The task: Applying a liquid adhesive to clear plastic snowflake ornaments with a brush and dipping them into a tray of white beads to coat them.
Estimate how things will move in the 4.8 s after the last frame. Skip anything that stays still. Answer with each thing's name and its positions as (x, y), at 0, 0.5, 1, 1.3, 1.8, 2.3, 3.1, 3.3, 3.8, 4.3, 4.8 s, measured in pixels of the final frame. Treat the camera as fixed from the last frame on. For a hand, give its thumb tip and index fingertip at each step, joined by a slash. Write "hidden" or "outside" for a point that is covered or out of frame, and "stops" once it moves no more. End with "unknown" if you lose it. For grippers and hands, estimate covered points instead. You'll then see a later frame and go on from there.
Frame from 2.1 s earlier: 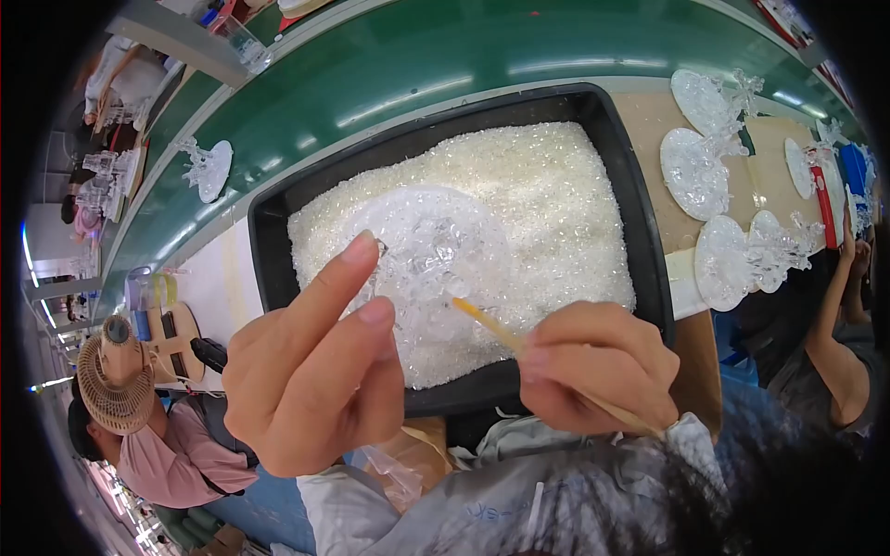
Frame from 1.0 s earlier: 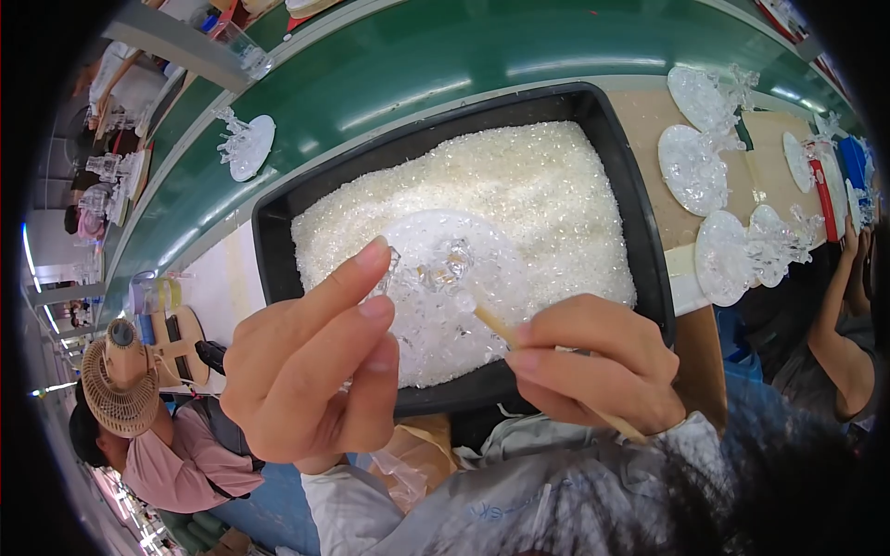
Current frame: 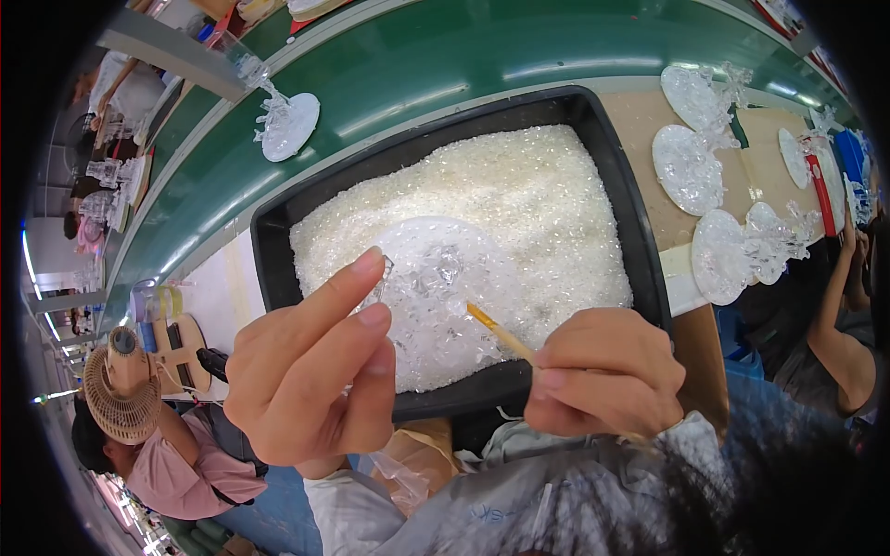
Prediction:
small wooden-handled brush: (547, 364) (553, 366) (559, 370) (610, 363) (626, 366) (614, 371) (598, 374) (596, 373) (621, 358) (513, 410) (511, 415)
clear plastic ornament with round base: (428, 295) (425, 295) (424, 295) (428, 288) (419, 290) (430, 297) (435, 315) (431, 317) (415, 316) (405, 277) (405, 277)
left hand: (370, 330)/(371, 301) (367, 333)/(365, 309) (357, 336)/(354, 306) (320, 304)/(310, 269) (250, 309)/(246, 261) (267, 362)/(245, 315) (286, 397)/(285, 358) (295, 394)/(289, 364) (305, 313)/(307, 270) (298, 246)/(296, 208) (294, 252)/(286, 215)
right hand: (509, 394)/(544, 377) (514, 390)/(547, 375) (513, 395)/(558, 371) (591, 375)/(612, 373) (604, 379)/(633, 366) (584, 396)/(619, 381) (571, 394)/(591, 380) (555, 408)/(591, 381) (589, 409)/(623, 391) (502, 454)/(528, 440) (493, 436)/(502, 437)

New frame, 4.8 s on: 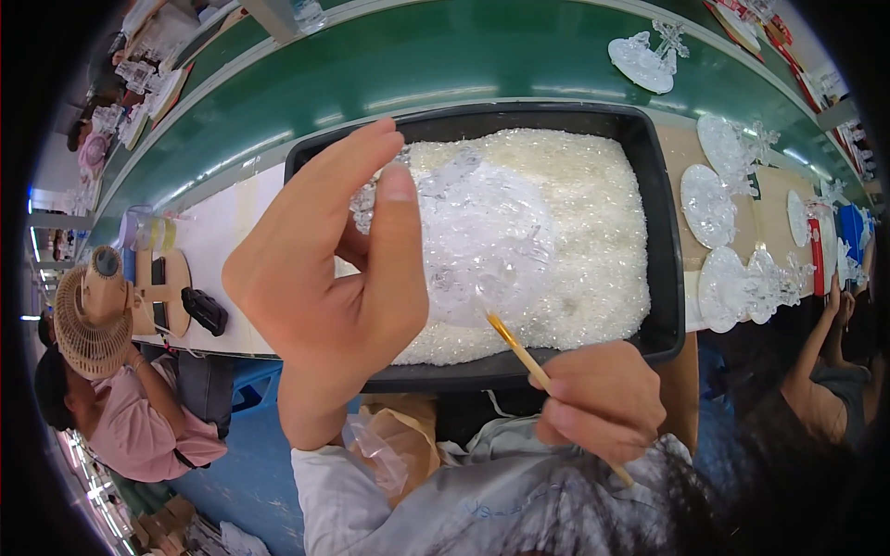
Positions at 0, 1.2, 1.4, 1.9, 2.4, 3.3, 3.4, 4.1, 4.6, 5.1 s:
small wooden-handled brush: (553, 391) (534, 398) (753, 337) (735, 70) (706, 12) (524, 220) (513, 206) (586, 261) (569, 322) (565, 333)
clear plastic ornament with round base: (469, 236) (487, 217) (466, 175) (472, 62) (616, 61) stops
clear plastic ornament with round base: (644, 61) (644, 61) (644, 61) (705, 97) (563, 27) (399, 225) (395, 229) (411, 258) (416, 258) (445, 272)
left hand: (384, 171)/(387, 130) (393, 165)/(404, 118) (377, 67)/(385, 40) (442, 28)/(433, 11) (425, 47)/outside (384, 216)/(355, 210) (379, 220)/(349, 214) (380, 288)/(405, 204) (380, 305)/(371, 297) (438, 325)/(405, 308)
right hand: (526, 413)/(549, 410) (516, 405)/(517, 398) (766, 360)/(776, 332) (730, 74)/(732, 68) (664, 2)/outside (515, 235)/(530, 232) (485, 230)/(494, 233) (558, 277)/(562, 273) (548, 327)/(545, 325) (549, 348)/(542, 344)

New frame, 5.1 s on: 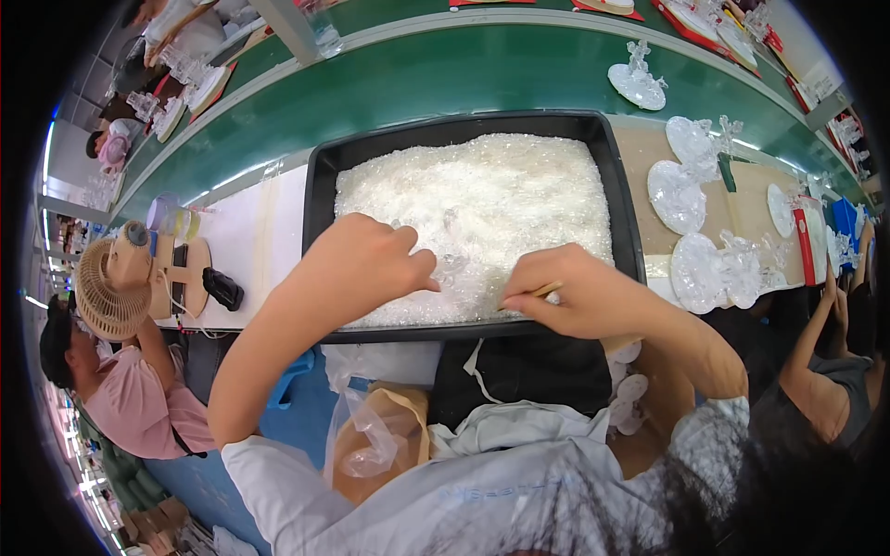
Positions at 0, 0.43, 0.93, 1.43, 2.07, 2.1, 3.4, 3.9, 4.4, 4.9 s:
small wooden-handled brush: (533, 295) (536, 302) (552, 295) (499, 318) (574, 299) (576, 298) hidden hidden hidden hidden
clear plastic ornament with round base: (438, 261) (446, 255) (437, 256) (444, 245) (418, 243) (418, 243) (405, 207) (408, 186) (399, 185) (392, 154)
left hand: (424, 288)/(396, 270) (454, 269)/(419, 267) (418, 264)/(455, 225) (414, 252)/(451, 232) (393, 268)/(409, 247) (384, 261)/(401, 242) (382, 258)/(403, 232) (366, 254)/(401, 228) (348, 232)/(367, 209) (325, 206)/(320, 177)
right hand: (519, 308)/(512, 305) (516, 311)/(512, 309) (540, 297)/(529, 293) (493, 319)/(475, 317) (573, 300)/(560, 294) (575, 300)/(562, 294) (496, 204)/(456, 179) (524, 154)/(501, 91) (512, 166)/(458, 119) (542, 123)/(517, 61)

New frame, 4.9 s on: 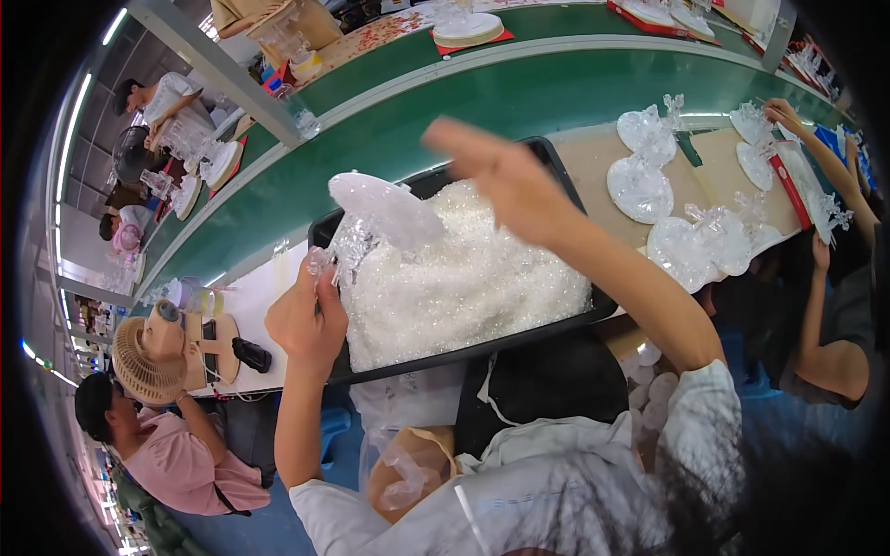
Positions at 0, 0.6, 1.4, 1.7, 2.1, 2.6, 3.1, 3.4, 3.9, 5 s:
small wooden-handled brush: hidden hidden (514, 236) (617, 209) (527, 289) (506, 306) (494, 326) (513, 322) (518, 321) (522, 285)
clear plastic ornament with round base: (375, 220) (375, 222) (397, 208) (433, 229) (423, 252) (413, 248) (412, 243) (411, 243) (408, 247) (424, 227)
left hand: (324, 272)/(314, 250) (316, 278)/(309, 256) (328, 254)/(319, 233) (379, 207)/(365, 181) (371, 229)/(379, 210) (366, 240)/(372, 221) (360, 252)/(366, 227) (354, 253)/(355, 228) (339, 255)/(336, 234) (385, 247)/(385, 221)
right hand: (480, 166)/(447, 119) (473, 208)/(418, 174) (501, 201)/(464, 164) (711, 237)/(688, 187) (565, 291)/(569, 270) (506, 333)/(517, 317) (484, 353)/(492, 341) (508, 342)/(520, 338) (510, 346)/(522, 334) (532, 312)/(537, 291)

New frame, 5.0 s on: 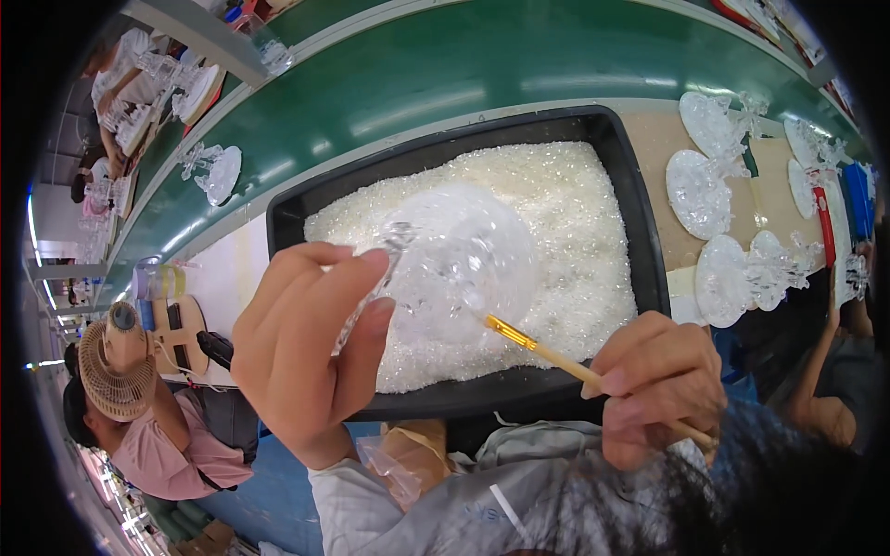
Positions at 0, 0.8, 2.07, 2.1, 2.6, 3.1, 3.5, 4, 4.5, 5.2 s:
small wooden-handled brush: (591, 378) (517, 392) (563, 383) (567, 387) (560, 390) (582, 383) (591, 390) (572, 379) (553, 370) (552, 370)
clear plastic ornament with round base: (445, 267) (449, 295) (448, 294) (447, 295) (451, 300) (449, 297) (450, 293) (452, 295) (446, 301) (450, 306)
left hand: (377, 291)/(376, 263) (407, 325)/(364, 281) (377, 299)/(360, 285) (374, 299)/(357, 285) (380, 311)/(360, 294) (371, 321)/(341, 284) (348, 310)/(333, 289) (334, 327)/(318, 287) (351, 321)/(336, 298) (381, 323)/(360, 305)
right hand: (596, 415)/(616, 405) (503, 413)/(514, 399) (534, 422)/(554, 403) (534, 423)/(559, 401) (556, 395)/(559, 395) (569, 395)/(584, 391) (573, 400)/(585, 395) (569, 397)/(577, 390) (531, 392)/(543, 378) (535, 382)/(546, 374)

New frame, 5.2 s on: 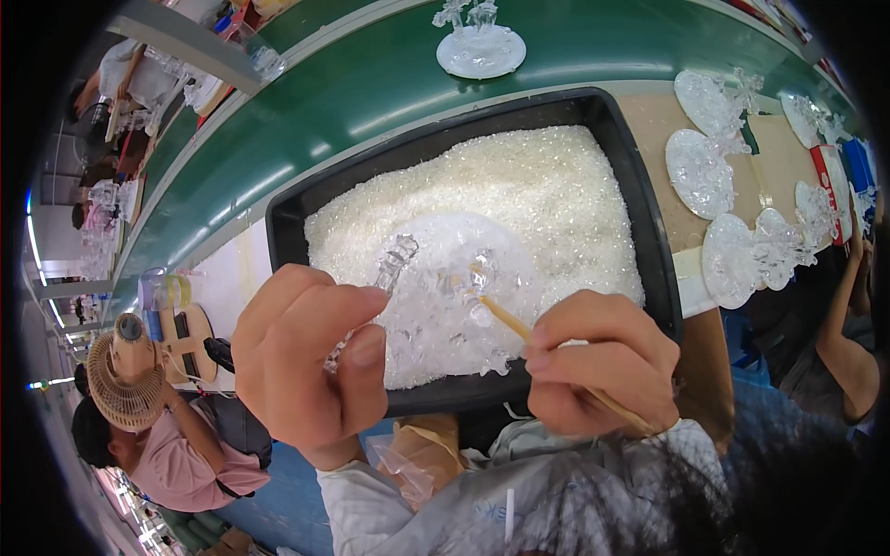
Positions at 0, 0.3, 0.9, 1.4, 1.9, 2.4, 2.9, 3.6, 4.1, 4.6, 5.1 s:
small wooden-handled brush: (556, 356) (556, 362) (569, 362) (622, 316) (629, 305) (570, 369) (574, 376) (614, 369) (615, 240) (590, 102) (554, 5)
clear plastic ornament with round base: (445, 292) (442, 294) (448, 295) (449, 317) (445, 320) (432, 299) (425, 299) (430, 282) (391, 59) (402, 80) (402, 80)
clear plastic ornament with round base: (480, 47) (480, 47) (480, 47) (480, 47) (480, 47) (480, 47) (480, 47) (480, 47) (480, 47) (728, 29) (459, 132)
left hand: (375, 312)/(354, 295) (379, 303)/(359, 289) (386, 304)/(365, 283) (402, 360)/(370, 318) (406, 351)/(374, 308) (361, 312)/(348, 288) (347, 287)/(336, 274) (305, 272)/(313, 256) (302, 16)/(304, 26) (327, 89)/(293, 61) (406, 157)/(332, 53)
right hand: (540, 369)/(550, 359) (537, 359)/(536, 358) (548, 378)/(561, 373) (610, 312)/(615, 317) (633, 303)/(631, 307) (554, 397)/(574, 382) (565, 398)/(583, 393) (601, 375)/(609, 378) outside (711, 25)/(706, 17) (455, 45)/(465, 14)

